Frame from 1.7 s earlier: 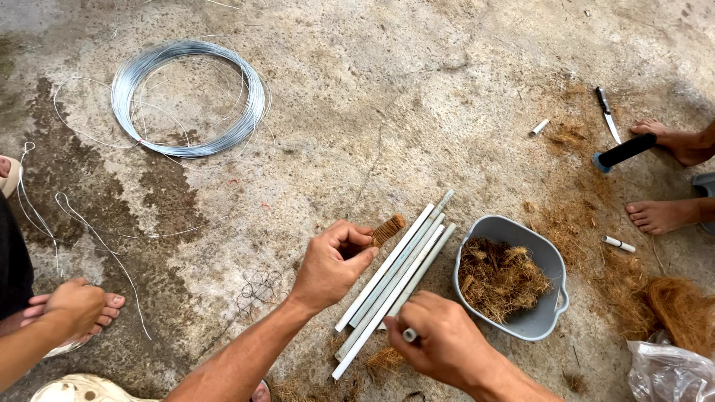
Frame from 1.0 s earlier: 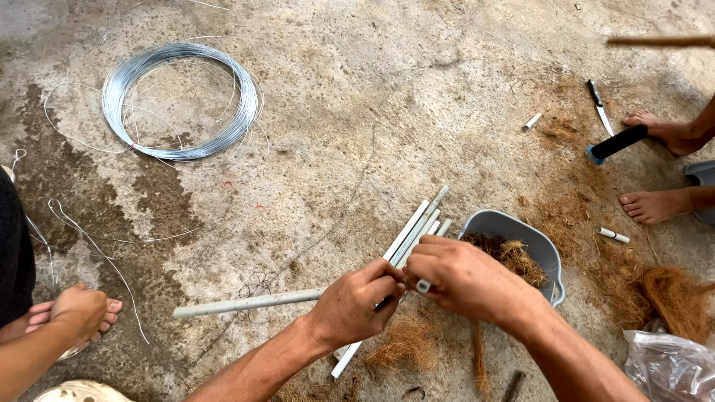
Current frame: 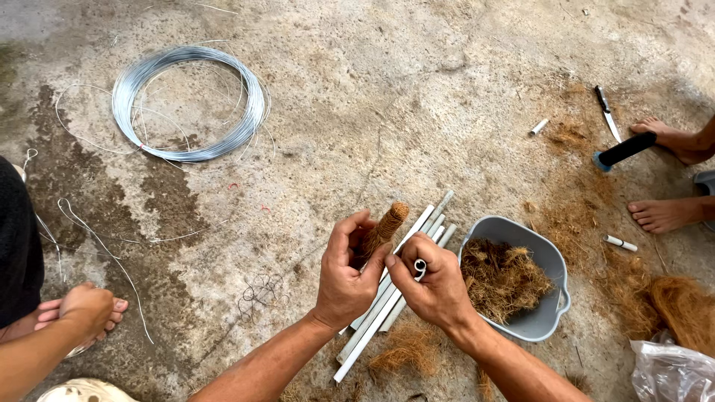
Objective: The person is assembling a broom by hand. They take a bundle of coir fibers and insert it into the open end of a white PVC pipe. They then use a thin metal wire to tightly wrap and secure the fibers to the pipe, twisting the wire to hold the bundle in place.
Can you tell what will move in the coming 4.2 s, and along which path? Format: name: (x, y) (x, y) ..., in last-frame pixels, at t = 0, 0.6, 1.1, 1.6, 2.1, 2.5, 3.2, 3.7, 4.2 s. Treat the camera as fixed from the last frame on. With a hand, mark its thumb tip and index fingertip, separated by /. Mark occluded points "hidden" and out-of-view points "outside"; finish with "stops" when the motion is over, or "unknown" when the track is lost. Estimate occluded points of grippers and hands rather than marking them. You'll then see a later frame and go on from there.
gray pipe with coir-wrapped end: (360, 255) (355, 249) (351, 275) (350, 279) (354, 294) (351, 291) (373, 341) (352, 286) (324, 266)
short pipe spool with black thread: (420, 267) (402, 251) (414, 261) (410, 267) (424, 254) (434, 250) (392, 235) (429, 246) (432, 274)
left hand: (385, 250)/(371, 217) (372, 250)/(359, 220) (357, 240)/(375, 244) (357, 249)/(382, 257) (361, 249)/(382, 251) (356, 249)/(374, 252) (390, 298)/(413, 264) (366, 260)/(363, 217) (350, 240)/(330, 197)
right hand: (392, 261)/(410, 276) (367, 245)/(365, 233) (381, 262)/(374, 255) (377, 268)/(368, 262) (407, 245)/(405, 258) (417, 247)/(427, 268) (379, 222)/(387, 255) (437, 224)/(426, 246) (429, 268)/(412, 279)

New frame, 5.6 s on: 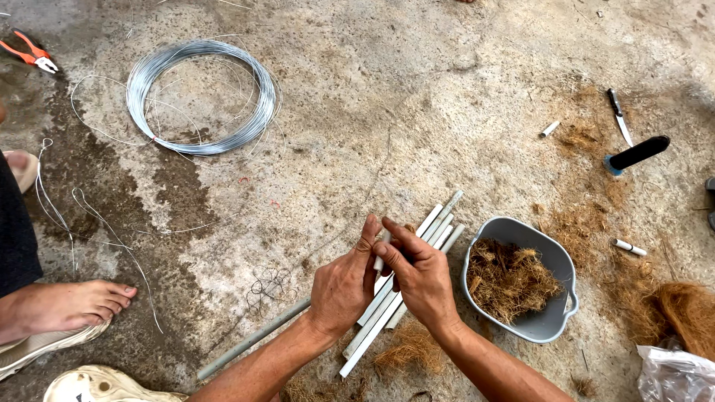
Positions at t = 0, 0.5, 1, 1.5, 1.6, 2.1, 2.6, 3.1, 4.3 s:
gray pipe with coir-wrapped end: (299, 308) (303, 305) (328, 280) (324, 291) (325, 295) (334, 303) (333, 301) (337, 297) (327, 295)
short pipe spool with black thread: (382, 251) (387, 255) (395, 274) (448, 302) (450, 300) (434, 277) (433, 284) (435, 286) hidden
left hand: (382, 260)/(369, 222) (376, 260)/(367, 223) (367, 243)/(340, 200) (356, 234)/(356, 209) (355, 233)/(358, 211) (362, 244)/(376, 236) (367, 250)/(377, 242) (366, 250)/(372, 245) (356, 233)/(363, 225)
right hand: (381, 251)/(385, 222) (380, 276)/(399, 222) (398, 292)/(394, 257) (416, 284)/(422, 285) (416, 281)/(421, 280) (407, 268)/(409, 263) (407, 276)/(421, 292) (408, 279)/(422, 295) (384, 305)/(407, 338)

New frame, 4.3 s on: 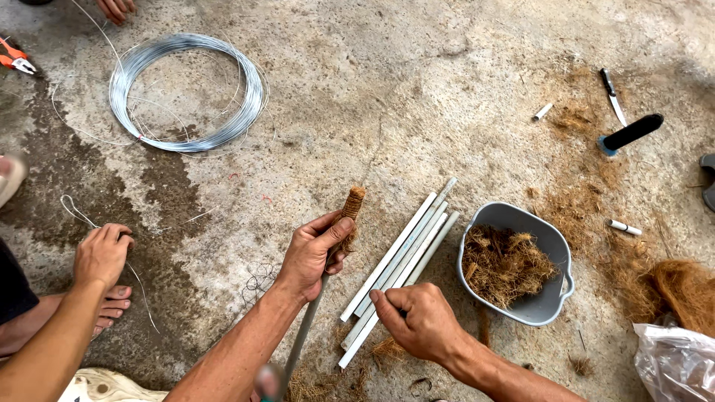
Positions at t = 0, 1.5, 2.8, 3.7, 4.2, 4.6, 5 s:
gray pipe with coir-wrapped end: (320, 288) (314, 315) (341, 305) stops
fine reddish coir tuft: (389, 352) (389, 352) (462, 307) (579, 315) (566, 313) (559, 318) (598, 314)
left hand: (347, 225)/(355, 217) (321, 251)/(316, 247) (397, 298)/(387, 268) (479, 314)/(476, 300) (458, 310)/(454, 296) (457, 320)/(441, 293) (464, 317)/(438, 281)
right hand: (377, 296)/(401, 328) (381, 235)/(389, 228) (448, 321)/(447, 320) (507, 304)/(495, 303) (491, 314)/(481, 306) (525, 287)/(521, 278) (535, 266)/(555, 244)

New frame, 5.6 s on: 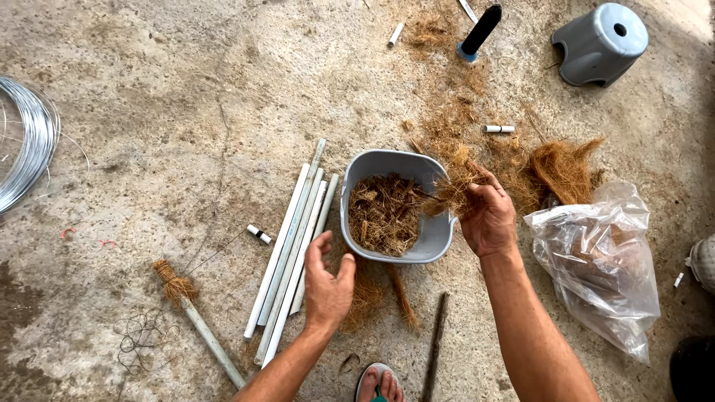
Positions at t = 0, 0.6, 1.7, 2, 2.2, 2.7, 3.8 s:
handful of coarse coir fibers: (456, 185) (459, 186) (522, 164) (541, 160) (558, 155) (600, 146) (628, 165)
left hand: (349, 257)/(328, 234) (432, 238)/(408, 201) (364, 246)/(366, 224) (358, 249)/(359, 224) (356, 249)/(357, 227) (371, 241)/(361, 221) (392, 212)/(389, 204)
right hand: (474, 188)/(475, 167) (480, 188)/(480, 162) (544, 162)/(553, 137) (566, 156)/(577, 131) (582, 154)/(596, 127) (628, 142)/(646, 116) (652, 166)/(673, 146)

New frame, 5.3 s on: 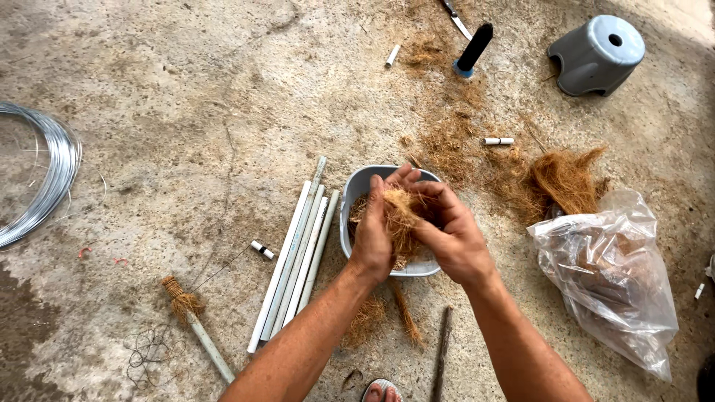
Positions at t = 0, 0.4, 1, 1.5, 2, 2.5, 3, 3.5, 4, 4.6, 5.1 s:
handful of coarse coir fibers: (402, 214) (384, 230) (416, 227) (382, 240) (374, 220) (279, 199) (188, 210) (261, 218) (322, 233) (312, 214) (302, 270)
left hand: (367, 183)/(407, 169) (349, 198)/(380, 177) (395, 258)/(414, 216) (362, 240)/(382, 205) (391, 234)/(396, 219) (277, 191)/(279, 177) (183, 200)/(186, 188) (263, 217)/(269, 202) (314, 234)/(335, 216) (313, 235)/(311, 199) (215, 239)/(220, 199)
right hand: (418, 223)/(412, 191) (409, 233)/(399, 205) (455, 200)/(428, 162) (406, 231)/(397, 188) (439, 185)/(410, 154) (391, 240)/(392, 246) (469, 214)/(468, 217) (489, 190)/(485, 190) (340, 245)/(338, 242) (333, 234)/(334, 202) (319, 235)/(300, 222)

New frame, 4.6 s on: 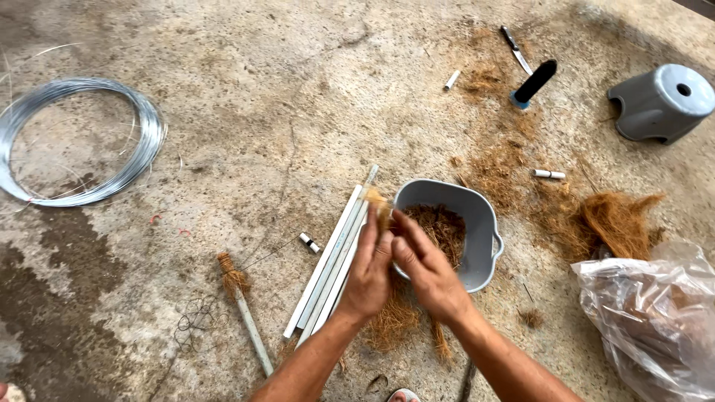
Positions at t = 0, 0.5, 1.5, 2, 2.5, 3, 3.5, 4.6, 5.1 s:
handful of coarse coir fibers: (381, 218) (364, 268) (362, 217) (357, 245) (360, 233) (362, 222) (360, 271) (372, 229) (358, 257)
left hand: (382, 237)/(381, 204) (305, 225)/(304, 194) (360, 240)/(360, 231) (312, 236)/(304, 212) (345, 241)/(340, 222) (357, 244)/(355, 235) (306, 240)/(304, 211) (367, 257)/(368, 247) (327, 255)/(333, 220)
right hand: (400, 238)/(400, 211) (381, 240)/(362, 227) (385, 209)/(372, 203) (360, 222)/(352, 211) (415, 187)/(409, 164) (394, 218)/(382, 202) (366, 254)/(357, 239) (381, 231)/(377, 218) (377, 233)/(353, 217)

